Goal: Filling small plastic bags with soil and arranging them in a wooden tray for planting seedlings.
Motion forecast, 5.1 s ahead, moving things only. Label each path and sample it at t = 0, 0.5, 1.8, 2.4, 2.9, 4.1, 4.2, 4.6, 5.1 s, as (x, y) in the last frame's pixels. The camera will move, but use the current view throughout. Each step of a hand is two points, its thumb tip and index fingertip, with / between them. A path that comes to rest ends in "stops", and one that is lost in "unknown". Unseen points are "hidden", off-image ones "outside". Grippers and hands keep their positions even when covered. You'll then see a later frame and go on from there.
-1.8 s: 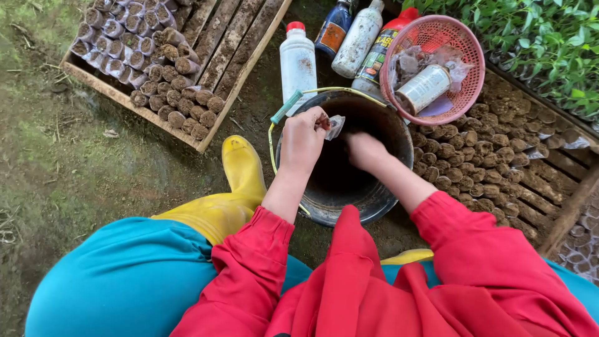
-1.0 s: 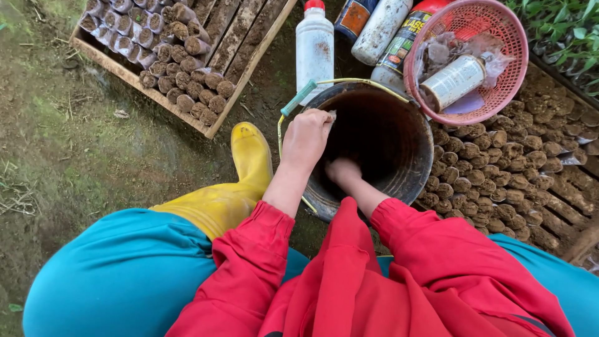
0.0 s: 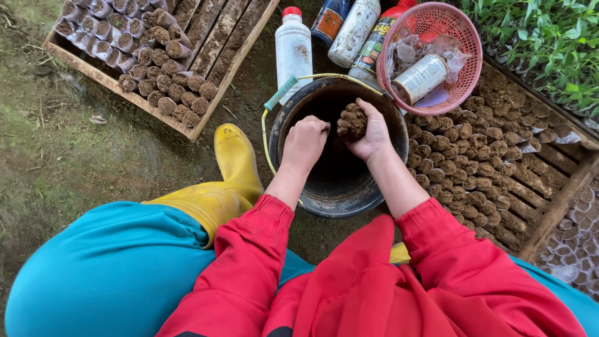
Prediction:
left hand: (322, 132)/(331, 125) (323, 135)/(327, 133) (325, 144)/(330, 131) (330, 142)/(330, 130) (329, 137)/(331, 124) (330, 136)/(334, 125) (332, 138)/(338, 129) (334, 141)/(336, 128) (337, 139)/(335, 125)
right hand: (361, 97)/(357, 108) (364, 89)/(357, 102) (368, 95)/(358, 115) (368, 95)/(356, 113) (361, 105)/(355, 109) (371, 85)/(360, 105) (369, 85)/(358, 107) (364, 87)/(353, 112) (350, 95)/(336, 98)

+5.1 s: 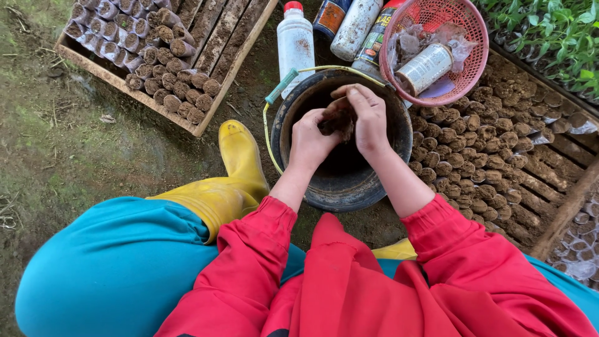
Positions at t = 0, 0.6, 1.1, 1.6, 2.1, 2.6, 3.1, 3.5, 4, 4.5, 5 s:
left hand: (339, 134)/(337, 120) (334, 128)/(333, 109) (333, 139)/(338, 109) (340, 140)/(337, 120) (341, 140)/(341, 119) (327, 135)/(328, 115) stops
right hand: (351, 89)/(337, 93) (336, 116)/(338, 106) (341, 127)/(346, 101) (340, 141)/(354, 139) (297, 169)/(303, 158) (339, 141)/(341, 126) (336, 131)/(323, 118) (327, 128)/(338, 106) (333, 154)/(340, 153) (318, 165)/(320, 156) (337, 129)/(328, 111)

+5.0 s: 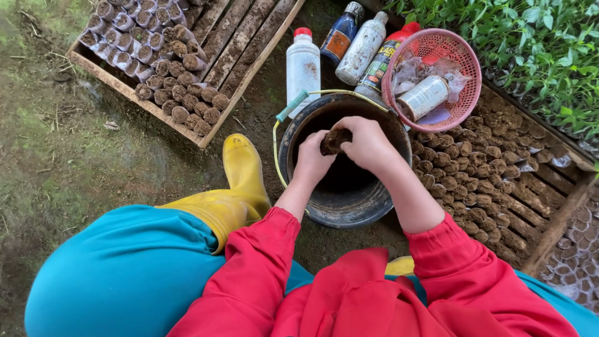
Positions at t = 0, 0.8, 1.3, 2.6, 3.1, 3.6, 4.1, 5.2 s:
right hand: (343, 147)/(335, 130) (331, 183)/(333, 178) (333, 186)/(330, 180) (342, 159)/(322, 130) (361, 146)/(345, 116) (327, 186)/(330, 181) (349, 175)/(344, 169) (364, 150)/(333, 121)

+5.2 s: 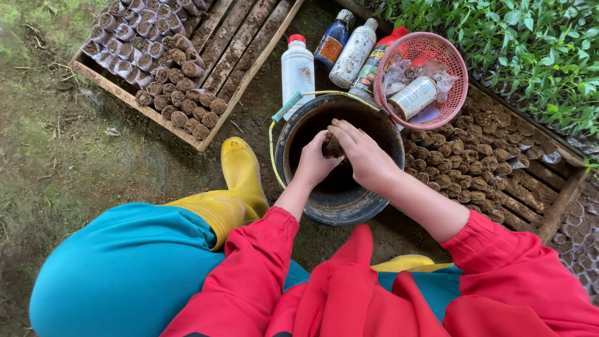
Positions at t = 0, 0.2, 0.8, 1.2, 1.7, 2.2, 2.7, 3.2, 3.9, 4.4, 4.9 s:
small clear plastic seedling bag: (331, 146) (328, 148) (339, 159) (468, 171) (514, 235) (477, 239) (468, 240) (495, 244) hidden hidden hidden
left hand: (341, 155)/(335, 135) (342, 155)/(334, 128) (341, 176)/(341, 140) (351, 181)/(351, 178) (409, 194)/(411, 200) (409, 202)/(411, 200) (404, 205)/(404, 202) (399, 199)/(405, 195) (334, 156)/(346, 144) (321, 143)/(323, 142) (330, 183)/(318, 149)
right hand: (362, 152)/(331, 124) (360, 168)/(330, 136) (359, 170)/(349, 167) (482, 184)/(468, 174) (513, 248)/(513, 232) (475, 248)/(477, 237) (469, 252)/(471, 233) (500, 255)/(497, 241) (392, 179)/(391, 180) (391, 170)/(381, 162) (419, 118)/(425, 107)

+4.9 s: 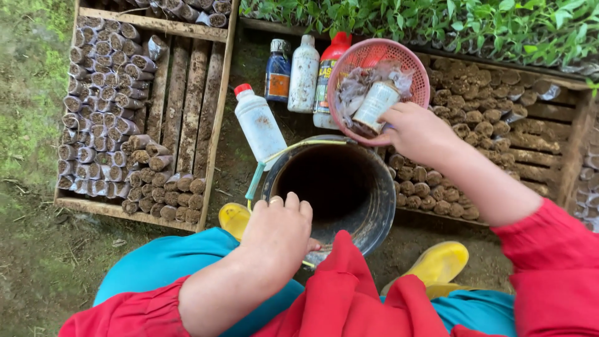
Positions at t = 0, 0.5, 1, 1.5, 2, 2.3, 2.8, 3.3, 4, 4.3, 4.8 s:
small clear plastic seedling bag: hidden (352, 105) (368, 145) (343, 177) (340, 188) (350, 179) (339, 178) (337, 174) (321, 180) (321, 186) (329, 199)
left hand: (316, 243)/(292, 216) (310, 220)/(310, 206) (342, 184)/(341, 140) (333, 189)/(333, 187) (333, 183)/(333, 190) (327, 182)/(318, 171) (330, 188)/(327, 169) (322, 184)/(337, 177) (311, 186)/(322, 174) (311, 193)/(320, 180) (319, 197)/(326, 197)
right hand: (378, 138)/(381, 123) (353, 110)/(347, 105) (374, 141)/(374, 124) (360, 184)/(361, 166) (350, 194)/(353, 184) (363, 179)/(364, 177) (350, 183)/(352, 183) (348, 171)/(348, 174) (336, 200)/(337, 198) (307, 206)/(305, 199) (342, 198)/(341, 192)

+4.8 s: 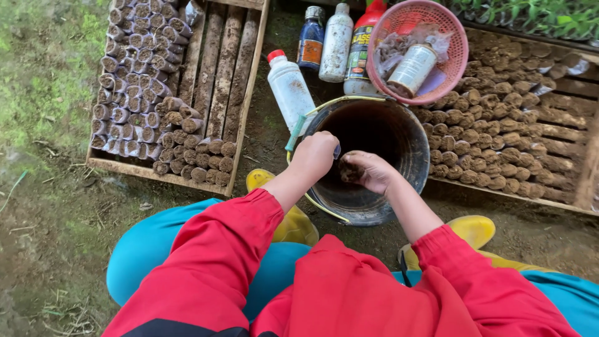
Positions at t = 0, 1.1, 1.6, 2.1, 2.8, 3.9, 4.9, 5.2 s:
small clear plastic seedling bag: (336, 151) (344, 154) (348, 152) (348, 151) (355, 155) (350, 150) (351, 143) (348, 147)
left hand: (326, 148)/(333, 149) (340, 163)/(342, 149) (344, 156)/(350, 144) (344, 156)/(350, 144) (348, 162)/(359, 158) (351, 156)/(358, 143) (355, 153)/(360, 129) (352, 156)/(354, 133)
right hand: (348, 158)/(347, 154) (343, 169)/(338, 147) (361, 154)/(362, 147) (337, 190)/(337, 184) (349, 154)/(356, 149) (354, 152)/(361, 137) (361, 159)/(361, 157) (348, 183)/(352, 184)

